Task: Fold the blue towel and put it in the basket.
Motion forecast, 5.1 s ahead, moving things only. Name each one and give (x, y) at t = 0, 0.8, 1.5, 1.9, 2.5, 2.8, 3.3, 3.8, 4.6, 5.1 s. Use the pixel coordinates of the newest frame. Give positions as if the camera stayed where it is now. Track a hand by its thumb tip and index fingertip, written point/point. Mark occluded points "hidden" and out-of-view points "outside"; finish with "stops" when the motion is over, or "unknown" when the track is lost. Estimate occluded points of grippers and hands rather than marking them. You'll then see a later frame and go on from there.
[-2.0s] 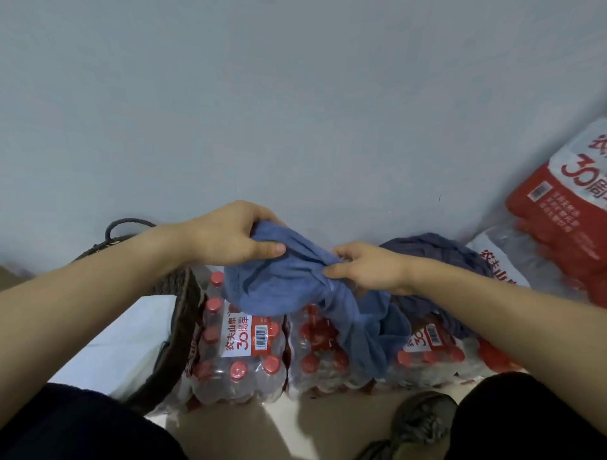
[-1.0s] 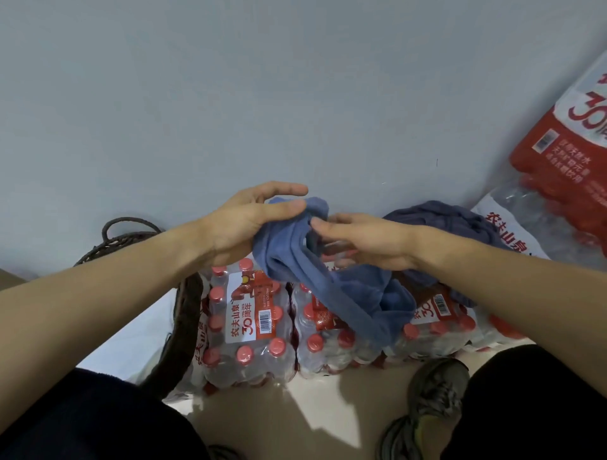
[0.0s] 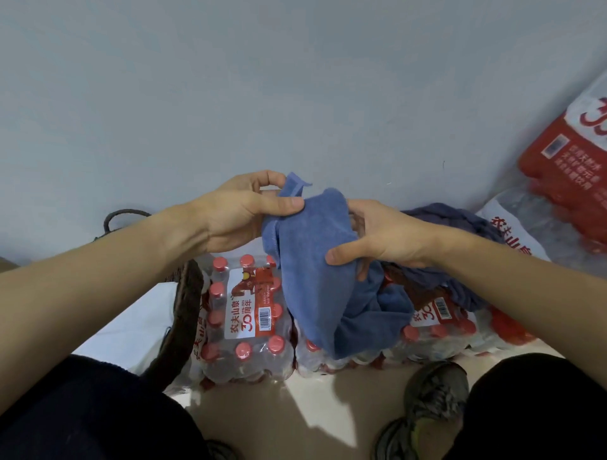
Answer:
blue towel: (322, 273) (301, 306) (293, 353) (300, 339) (303, 315) (303, 315) (301, 311) (296, 312) (303, 318) (294, 329)
left hand: (298, 204)/(296, 192) (266, 233)/(268, 242) (251, 281)/(250, 286) (245, 288)/(251, 289) (242, 269)/(243, 271) (244, 254)/(246, 254) (243, 246)/(230, 247) (241, 294)/(226, 297) (279, 330)/(270, 329) (241, 353)/(226, 366)
right hand: (324, 259)/(313, 225) (338, 302)/(349, 294) (345, 373)/(347, 377) (359, 347)/(363, 351) (339, 271)/(339, 261) (346, 262)/(345, 257) (343, 244)/(354, 249) (310, 312)/(316, 286) (327, 315)/(319, 280) (312, 287)/(309, 269)

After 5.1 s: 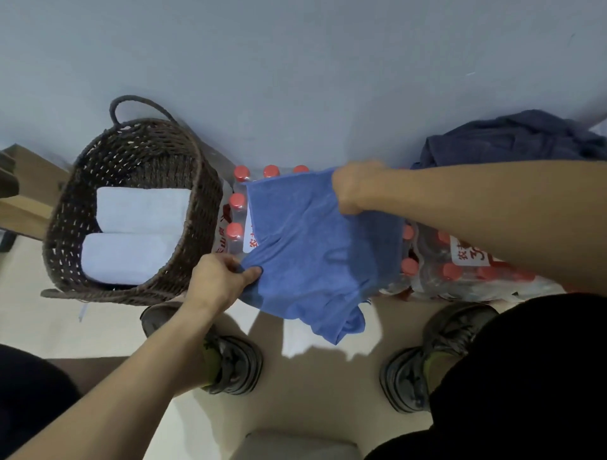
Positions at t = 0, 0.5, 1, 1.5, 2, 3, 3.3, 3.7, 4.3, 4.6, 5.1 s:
blue towel: (318, 251) (311, 253) (317, 250) (320, 237) (317, 234) (312, 234) (311, 235) (310, 235) (313, 242) (310, 240) (315, 241)
left hand: (260, 269)/(244, 279) (257, 280)/(238, 269) (285, 209)/(274, 181) (287, 201)/(273, 174) (287, 189)/(271, 162) (356, 278)/(366, 242) (355, 274)/(365, 241) (359, 269)/(366, 236) (380, 306)/(361, 294) (369, 289)/(358, 282) (356, 241)/(343, 242)
right hand: (343, 208)/(342, 189) (271, 199)/(257, 180) (303, 199)/(289, 167) (380, 166)/(388, 166) (345, 213)/(360, 176) (358, 292)/(363, 288) (367, 304)/(367, 311) (345, 328)/(345, 336) (376, 279)/(378, 293) (359, 271)/(365, 261) (358, 300)/(364, 300)

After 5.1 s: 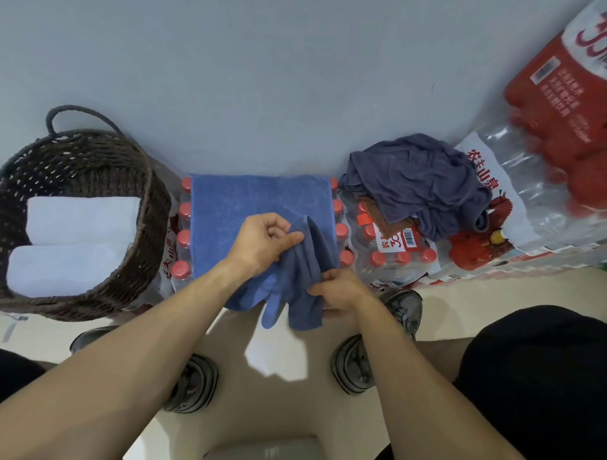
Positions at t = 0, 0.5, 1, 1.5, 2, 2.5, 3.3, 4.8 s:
left hand: (301, 234)/(290, 237) (323, 247)/(313, 247) (316, 212)/(309, 241) (286, 245)/(278, 259) (228, 217)/(205, 236) (230, 195)/(196, 174) (192, 174)/(182, 179) (199, 160)/(197, 178)
right hand: (306, 288)/(312, 288) (323, 232)/(323, 228) (298, 227)/(300, 215) (339, 203)/(339, 219) (355, 203)/(347, 223) (311, 221)/(327, 206) (334, 169)/(336, 181) (325, 171)/(326, 182)

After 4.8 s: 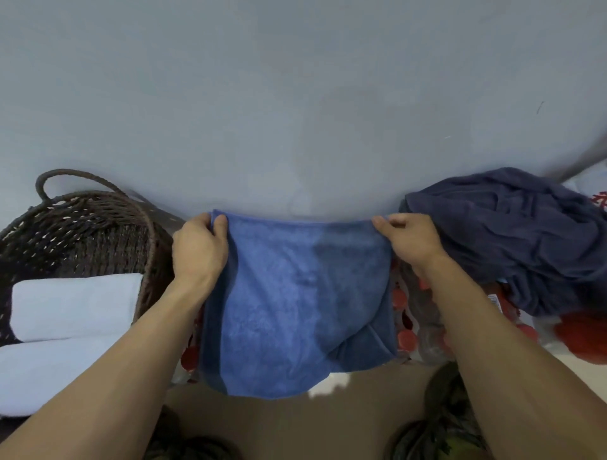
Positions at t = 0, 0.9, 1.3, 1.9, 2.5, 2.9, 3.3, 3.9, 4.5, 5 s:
blue towel: (299, 302) (288, 295) (288, 296) (291, 302) (291, 300) (293, 298) (298, 304) (310, 327) (280, 321) (289, 316)
left hand: (217, 214)/(215, 237) (336, 276)/(345, 249) (338, 284)/(352, 256) (357, 296)/(357, 260) (374, 302)/(370, 264) (382, 314)/(387, 275) (357, 302)/(365, 286) (301, 374)/(288, 364) (347, 320)/(328, 320) (361, 304)/(345, 291)
right hand: (373, 217)/(374, 231) (386, 266)/(391, 258) (368, 343)/(377, 351) (390, 368)/(395, 390) (397, 387)/(403, 386) (381, 360)/(391, 369) (384, 353)/(390, 363) (385, 363)/(396, 360) (363, 277)/(360, 277) (347, 280)/(352, 275)

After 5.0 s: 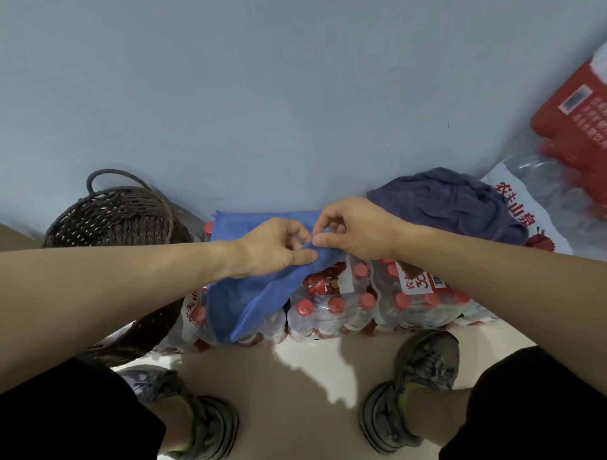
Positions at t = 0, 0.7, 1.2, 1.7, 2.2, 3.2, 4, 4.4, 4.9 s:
blue towel: (270, 266) (290, 272) (292, 287) (288, 272) (290, 268) (291, 264) (293, 282) stops
left hand: (320, 256)/(311, 251) (227, 324)/(227, 318) (205, 298)/(203, 300) (230, 247)/(225, 255) (214, 240)/(212, 253) (237, 276)/(222, 282) (209, 304)/(200, 317) (254, 276)/(237, 256) (265, 272)/(249, 243)
right hand: (311, 240)/(314, 237) (370, 264)/(374, 273) (376, 305)/(378, 310) (346, 263)/(348, 263) (353, 246)/(360, 256) (350, 266)/(365, 270) (375, 316)/(376, 311) (354, 275)/(367, 274) (363, 283)/(367, 280)

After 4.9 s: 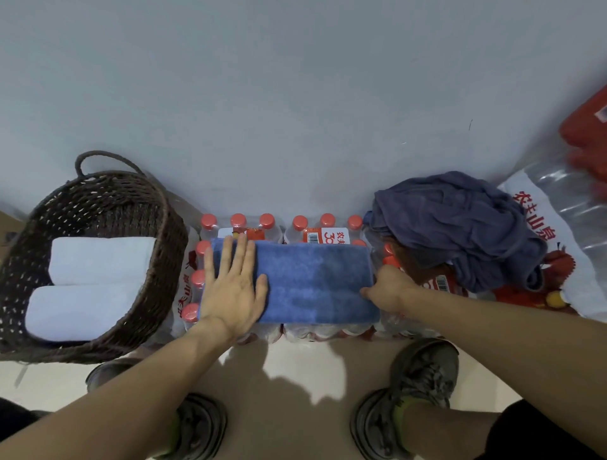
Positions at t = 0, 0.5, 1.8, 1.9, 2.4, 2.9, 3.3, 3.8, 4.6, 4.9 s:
blue towel: (294, 283) (313, 282) (287, 287) (278, 284) (278, 282) (277, 282) (273, 273) (294, 298) (318, 282) (320, 284)
left hand: (263, 272)/(248, 239) (311, 279)/(304, 245) (290, 220)/(310, 236) (285, 234)/(296, 247) (268, 263)/(261, 262) (268, 303)/(245, 291) (270, 266)/(261, 241) (274, 276)/(276, 263) (299, 312)/(299, 292) (294, 329)/(306, 290)
right hand: (365, 289)/(369, 286) (388, 282)/(397, 282) (282, 258)/(284, 245) (273, 271)/(270, 255) (296, 300)/(288, 273) (280, 302)/(280, 279) (271, 278)/(259, 212) (318, 302)/(313, 278) (326, 321)/(324, 299) (339, 334)/(329, 298)

